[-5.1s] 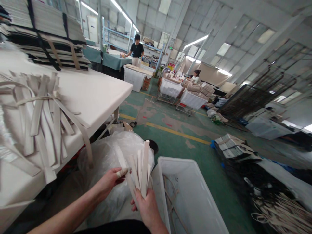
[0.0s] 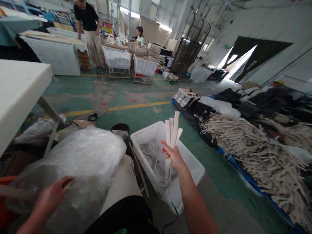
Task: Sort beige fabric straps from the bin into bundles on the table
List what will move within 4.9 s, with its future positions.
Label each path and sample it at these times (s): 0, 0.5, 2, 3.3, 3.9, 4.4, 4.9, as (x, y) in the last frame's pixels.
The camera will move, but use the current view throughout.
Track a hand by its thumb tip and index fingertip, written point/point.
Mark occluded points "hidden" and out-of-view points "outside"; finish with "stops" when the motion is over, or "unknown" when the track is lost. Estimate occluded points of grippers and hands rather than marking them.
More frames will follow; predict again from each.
bunch of beige fabric straps: (172, 140) (146, 150) (117, 174) (72, 162) (91, 177) (89, 193) (85, 189)
clear plastic sleeve: hidden hidden hidden (80, 216) (41, 203) (43, 196) (42, 192)
right hand: (164, 145)/(161, 142) (140, 158)/(137, 157) (108, 187)/(107, 188) (62, 196)/(60, 189) (88, 192)/(88, 202) (85, 215)/(99, 228) (82, 207)/(89, 216)

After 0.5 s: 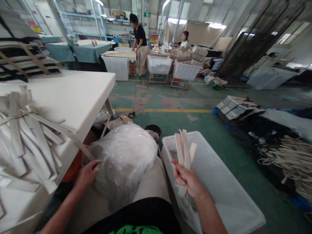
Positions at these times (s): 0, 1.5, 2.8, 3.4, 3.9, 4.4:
bunch of beige fabric straps: (184, 159) (151, 171) (124, 149) (134, 165) (131, 178) (128, 173)
clear plastic sleeve: hidden hidden (125, 194) (104, 171) (104, 166) (104, 163)
right hand: (177, 165)/(172, 162) (144, 180)/(141, 180) (117, 172)/(115, 166) (133, 177)/(129, 185) (128, 195)/(135, 212) (126, 187)/(127, 197)

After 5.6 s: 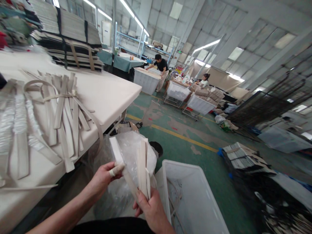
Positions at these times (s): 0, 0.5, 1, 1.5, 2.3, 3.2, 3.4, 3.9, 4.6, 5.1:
bunch of beige fabric straps: (142, 175) (149, 166) (164, 169) (148, 168) (146, 174) (142, 179) (148, 176) (172, 167) (143, 172) (138, 175)
clear plastic sleeve: (117, 151) (136, 154) (163, 111) (138, 158) (133, 161) (133, 165) (127, 154) (123, 164) (135, 157) (130, 158)
left hand: (126, 170)/(125, 172) (140, 169)/(138, 173) (160, 145)/(162, 143) (141, 161)/(138, 165) (138, 166)/(136, 170) (136, 173)/(136, 180) (133, 159)/(133, 161) (126, 169)/(128, 172) (128, 163)/(130, 168) (133, 164)/(130, 167)
right hand: (136, 188)/(132, 195) (142, 182)/(137, 191) (155, 180)/(146, 188) (142, 177)/(137, 182) (140, 182)/(137, 187) (135, 189)/(134, 194) (143, 185)/(139, 187) (162, 170)/(158, 178) (136, 184)/(137, 185) (131, 184)/(130, 188)

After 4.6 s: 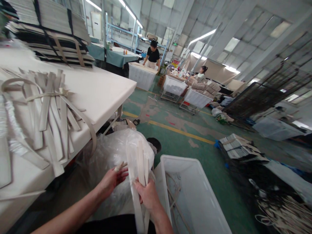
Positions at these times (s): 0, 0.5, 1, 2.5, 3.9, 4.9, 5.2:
bunch of beige fabric straps: (140, 170) (134, 174) (133, 178) (135, 175) (132, 178) (132, 182) (160, 164)
clear plastic sleeve: (131, 156) (125, 157) (121, 153) (123, 170) (123, 178) (125, 179) (153, 160)
left hand: (124, 162)/(126, 167) (128, 163)/(126, 166) (126, 163)/(126, 165) (126, 175)/(128, 179) (120, 166)/(121, 166) (112, 140)/(114, 139) (120, 153)/(123, 153)
right hand: (133, 182)/(134, 184) (127, 183)/(127, 187) (125, 188)/(127, 196) (125, 184)/(124, 188) (125, 189)/(123, 190) (130, 201)/(130, 209) (152, 175)/(150, 182)

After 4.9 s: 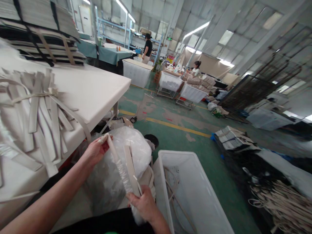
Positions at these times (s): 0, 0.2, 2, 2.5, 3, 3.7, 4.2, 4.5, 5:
bunch of beige fabric straps: (130, 177) (157, 158) (217, 170) (149, 164) (151, 168) (146, 171) (130, 168) (119, 162) (136, 163)
clear plastic sleeve: (123, 174) (149, 155) hidden hidden hidden hidden hidden hidden hidden
clear plastic sleeve: hidden hidden hidden hidden hidden (106, 174) (103, 186) (111, 195) (111, 173)
left hand: (108, 137)/(110, 136) (117, 150)/(120, 150) unknown
right hand: (128, 194)/(128, 202) (149, 169)/(147, 176) (205, 177)/(193, 172) (142, 175)/(134, 177) (143, 176)/(135, 179) (137, 179)/(130, 184) (121, 182)/(116, 191) (106, 185)/(111, 189) (130, 174)/(124, 179)

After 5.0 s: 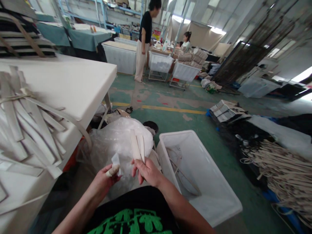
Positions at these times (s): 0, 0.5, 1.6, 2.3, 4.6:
bunch of beige fabric straps: (138, 150) (138, 177) (132, 167) (134, 164) (138, 159)
clear plastic sleeve: (116, 163) (108, 155) (109, 156) (104, 148) hidden
left hand: (120, 166)/(119, 169) (110, 157)/(110, 157) (117, 161)/(116, 162) (121, 161)/(124, 162) unknown
right hand: (134, 160)/(130, 166) (143, 198)/(144, 207) (134, 178)/(131, 187) (136, 175)/(135, 181) (139, 165)/(136, 170)

